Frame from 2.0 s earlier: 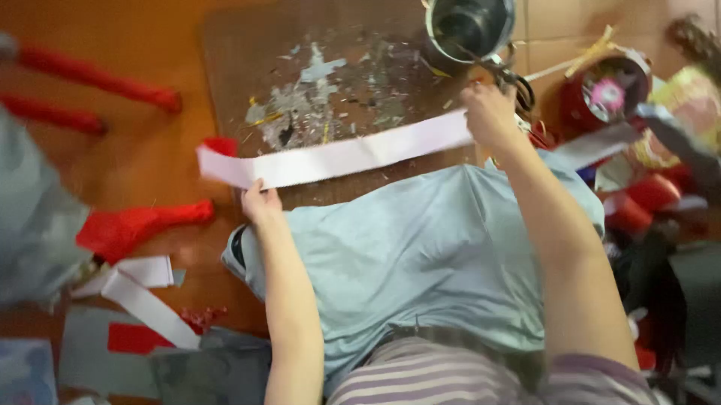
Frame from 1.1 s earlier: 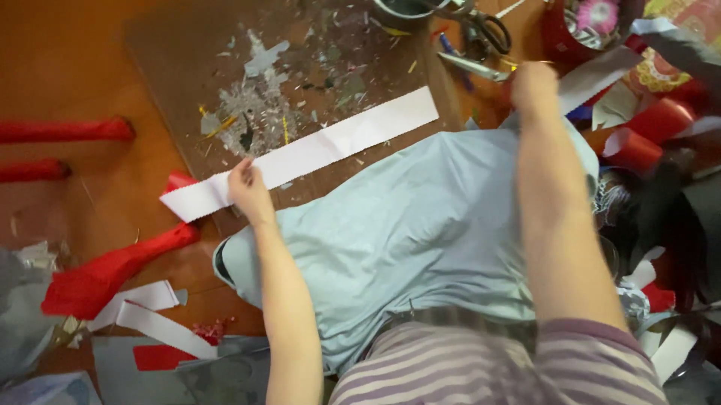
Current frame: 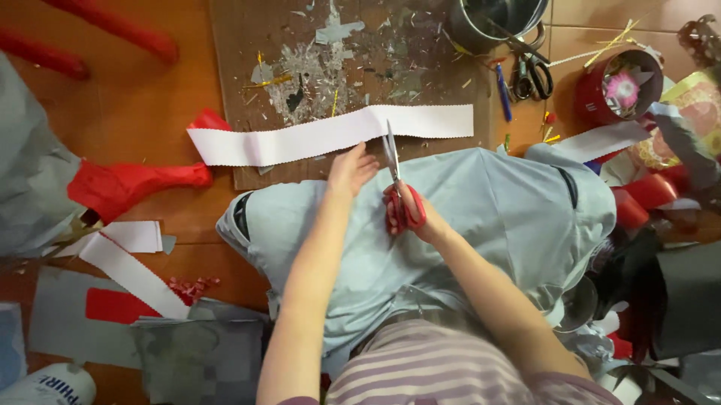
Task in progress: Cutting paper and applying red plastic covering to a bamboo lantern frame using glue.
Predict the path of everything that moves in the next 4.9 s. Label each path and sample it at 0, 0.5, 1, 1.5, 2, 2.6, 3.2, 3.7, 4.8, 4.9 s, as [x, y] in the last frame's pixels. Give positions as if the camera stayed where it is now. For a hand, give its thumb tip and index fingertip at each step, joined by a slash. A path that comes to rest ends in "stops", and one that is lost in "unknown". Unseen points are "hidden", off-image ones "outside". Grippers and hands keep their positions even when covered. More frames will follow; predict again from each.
red and white paper strip: [327, 135] [318, 140] [328, 136] [328, 131] [328, 135] [291, 128] [277, 126] [292, 130] [304, 132] [303, 134]
red-handled scissors: [398, 182] [392, 184] [424, 170] [387, 182] [381, 167] [393, 131] [386, 129] [374, 103] [371, 178] [367, 174]
left hand: [361, 144]/[366, 151] [358, 139]/[354, 141] [363, 142]/[357, 143] [364, 139]/[357, 139] [363, 144]/[356, 144] [365, 137]/[362, 132] [332, 136]/[343, 137] [341, 141]/[348, 136] [328, 134]/[323, 131] [330, 137]/[326, 136]
right hand: [401, 180]/[385, 196] [394, 185]/[380, 194] [425, 168]/[410, 173] [387, 182]/[377, 194] [375, 170]/[375, 180] [376, 146]/[389, 127] [377, 140]/[384, 135] [366, 115]/[379, 102] [369, 180]/[358, 192] [361, 173]/[352, 184]

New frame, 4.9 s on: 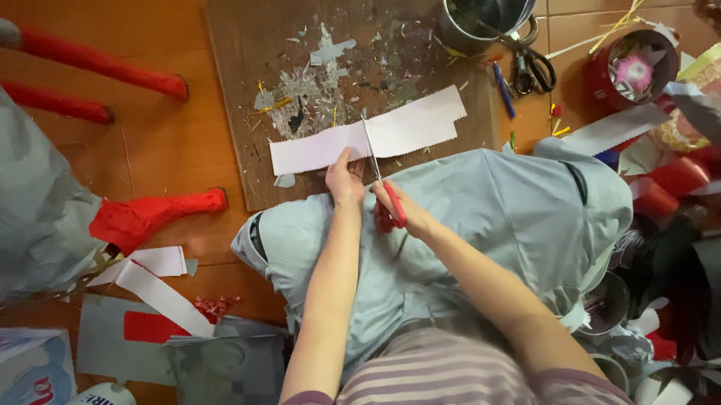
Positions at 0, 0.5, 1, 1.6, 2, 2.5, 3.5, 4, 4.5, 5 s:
red and white paper strip: [321, 149] [321, 150] [320, 150] [361, 134] [394, 115] [410, 118] [347, 114] [351, 106] [364, 112] [375, 107]
stack of cut white paper strips: [422, 135] [422, 135] [422, 135] [422, 135] [422, 135] [457, 123] [370, 116] [370, 112] [371, 121] [376, 120]
red-handled scissors: [382, 185] [375, 179] [375, 177] [411, 127] [503, 101] [528, 117] stops
metal glue pot: [486, 15] [486, 15] [486, 15] [486, 15] [486, 15] [486, 15] [486, 15] [450, 32] [467, 71] [467, 71]
thin glue brush: [507, 39] [507, 39] [507, 39] [507, 39] [507, 39] [507, 39] [507, 39] [458, 71] [486, 109] [506, 81]
left hand: [347, 150]/[343, 149] [347, 151]/[344, 150] [345, 151]/[342, 148] [376, 152]/[380, 147] [368, 139]/[363, 133] [377, 138]/[370, 119] [355, 147]/[339, 129] [358, 147]/[334, 130] [358, 144]/[352, 132] [364, 140]/[358, 133]
right hand: [377, 184]/[369, 195] [369, 182]/[370, 190] [368, 182]/[372, 190] [391, 147]/[403, 122] [496, 113]/[503, 101] [418, 178]/[407, 155] [518, 51]/[500, 50] [469, 67]/[460, 68] [529, 78]/[544, 69] [517, 95]/[514, 90]

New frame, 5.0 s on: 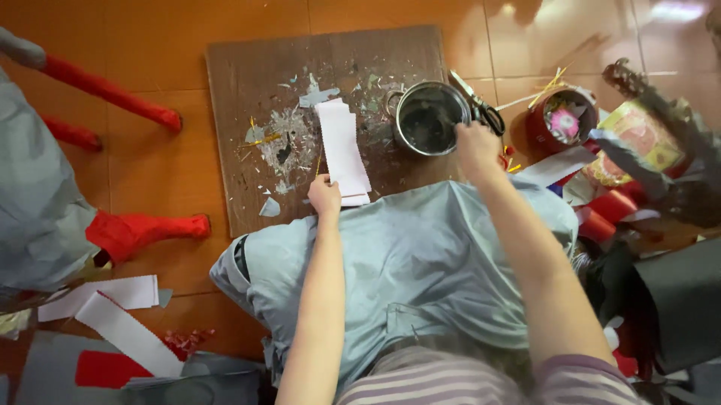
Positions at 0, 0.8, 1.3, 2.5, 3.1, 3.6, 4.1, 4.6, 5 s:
red and white paper strip: [344, 152] [341, 150] [337, 154] [326, 155] [329, 157] [328, 162] [333, 162] [345, 163] [360, 194]
stack of cut white paper strips: [346, 156] [338, 147] [324, 142] stops
thin glue brush: [453, 127] [378, 162] [344, 157] [321, 145] [322, 141] [360, 138] [422, 142] [443, 141] hidden
left hand: [335, 181]/[329, 176] [338, 176]/[338, 176] [343, 180]/[347, 179] [332, 188]/[339, 184] [334, 190]/[341, 186] [334, 193]/[338, 188] [338, 191]/[345, 185] [348, 187]/[360, 182] [274, 208]/[280, 202]
right hand: [463, 136]/[460, 132] [391, 179]/[386, 164] [372, 188]/[364, 168] [343, 172]/[334, 156] [342, 166]/[330, 147] [368, 154]/[357, 135] [420, 168]/[418, 163] [387, 197]/[377, 174] [396, 183]/[392, 179]

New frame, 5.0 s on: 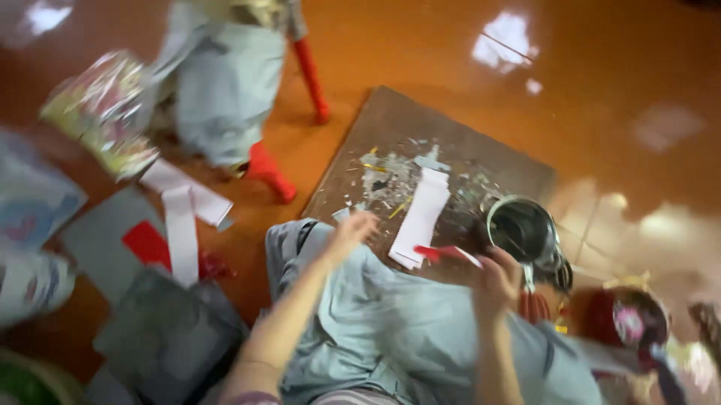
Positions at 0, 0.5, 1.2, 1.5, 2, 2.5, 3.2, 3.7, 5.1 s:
red and white paper strip: [448, 254] [466, 261] [450, 264] [446, 257] [415, 247] [389, 200] [426, 144] [413, 151] [388, 188]
bamboo lantern frame with grey paper and red legs: [225, 79] [237, 79] [412, 90] [437, 109] [440, 96] stops
left hand: [372, 224]/[377, 223] [224, 134]/[176, 98] [418, 154]/[382, 122] [430, 171]/[401, 137] [401, 254]/[403, 244] [335, 185]/[336, 179] [355, 115]/[363, 116] [353, 106]/[360, 117] [322, 155]/[349, 141]
right hand: [481, 264]/[482, 259] [496, 268]/[500, 267] [478, 269]/[481, 265] [464, 267]/[466, 261] [416, 254]/[424, 240] [440, 224]/[445, 217] [496, 160]/[487, 151] [482, 166]/[469, 166] [456, 207]/[462, 167]

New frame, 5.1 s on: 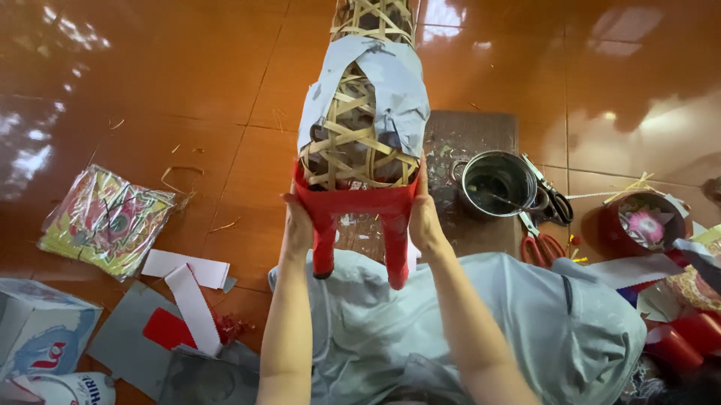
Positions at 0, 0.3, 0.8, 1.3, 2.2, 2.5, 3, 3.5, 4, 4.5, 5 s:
red and white paper strip: [358, 201] [357, 187] hidden hidden hidden hidden hidden hidden hidden hidden hidden
second red and white paper strip: hidden hidden hidden hidden [422, 212] [430, 219] [426, 221] [416, 222] [419, 222] [407, 219] [406, 217]
thin glue brush: [507, 202] [507, 202] [507, 202] [507, 202] [507, 202] [518, 194] [489, 206] [450, 216] [431, 220] [438, 267] [432, 229]
bamboo lantern frame with grey paper and red legs: [364, 107] [365, 101] [338, 124] [331, 140] [335, 130] stops
left hand: [283, 194]/[307, 167] [331, 240]/[317, 206] [335, 221]/[329, 204] [333, 236]/[328, 221] [423, 254]/[404, 237] [413, 249]/[408, 241] [416, 242]/[407, 243] [406, 243]/[407, 235] [406, 249]/[413, 241] [400, 237]/[408, 233] [400, 239]/[407, 239]
right hand: [427, 199]/[423, 153] [393, 248]/[398, 207] [379, 225]/[380, 199] [373, 235]/[371, 212] [460, 218]/[460, 208] [532, 211]/[528, 204] [498, 238]/[503, 230] [465, 245]/[462, 237] [446, 259]/[444, 232] [463, 302]/[460, 284] [465, 267]/[451, 240]

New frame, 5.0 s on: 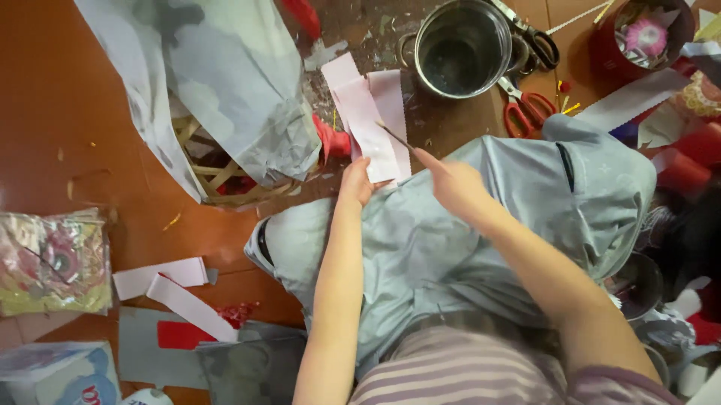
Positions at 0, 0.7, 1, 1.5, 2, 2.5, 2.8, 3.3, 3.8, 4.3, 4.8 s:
second red and white paper strip: [367, 129] [367, 130] [372, 134] [374, 136] [380, 142] [354, 179] [310, 235] [238, 221] [214, 166] [193, 148] [203, 161]
thin glue brush: [398, 138] [366, 113] [387, 103] [388, 116] [467, 106] stops
left hand: [368, 158]/[377, 153] [367, 157]/[377, 152] [368, 163]/[375, 157] [369, 163]/[378, 157] [370, 167]/[382, 161] [362, 221]/[354, 213] [279, 259]/[268, 253] [175, 233]/[166, 223] [131, 186]/[119, 173] [105, 153]/[120, 158] [113, 162]/[118, 159]
right hand: [441, 178]/[419, 150] [387, 148]/[379, 128] [408, 128]/[398, 108] [417, 144]/[409, 133] [445, 152]/[426, 136] [376, 220]/[369, 202] [357, 218]/[355, 209] [297, 203]/[295, 202] [278, 131]/[270, 128] [255, 105]/[246, 106] [266, 111]/[259, 113]

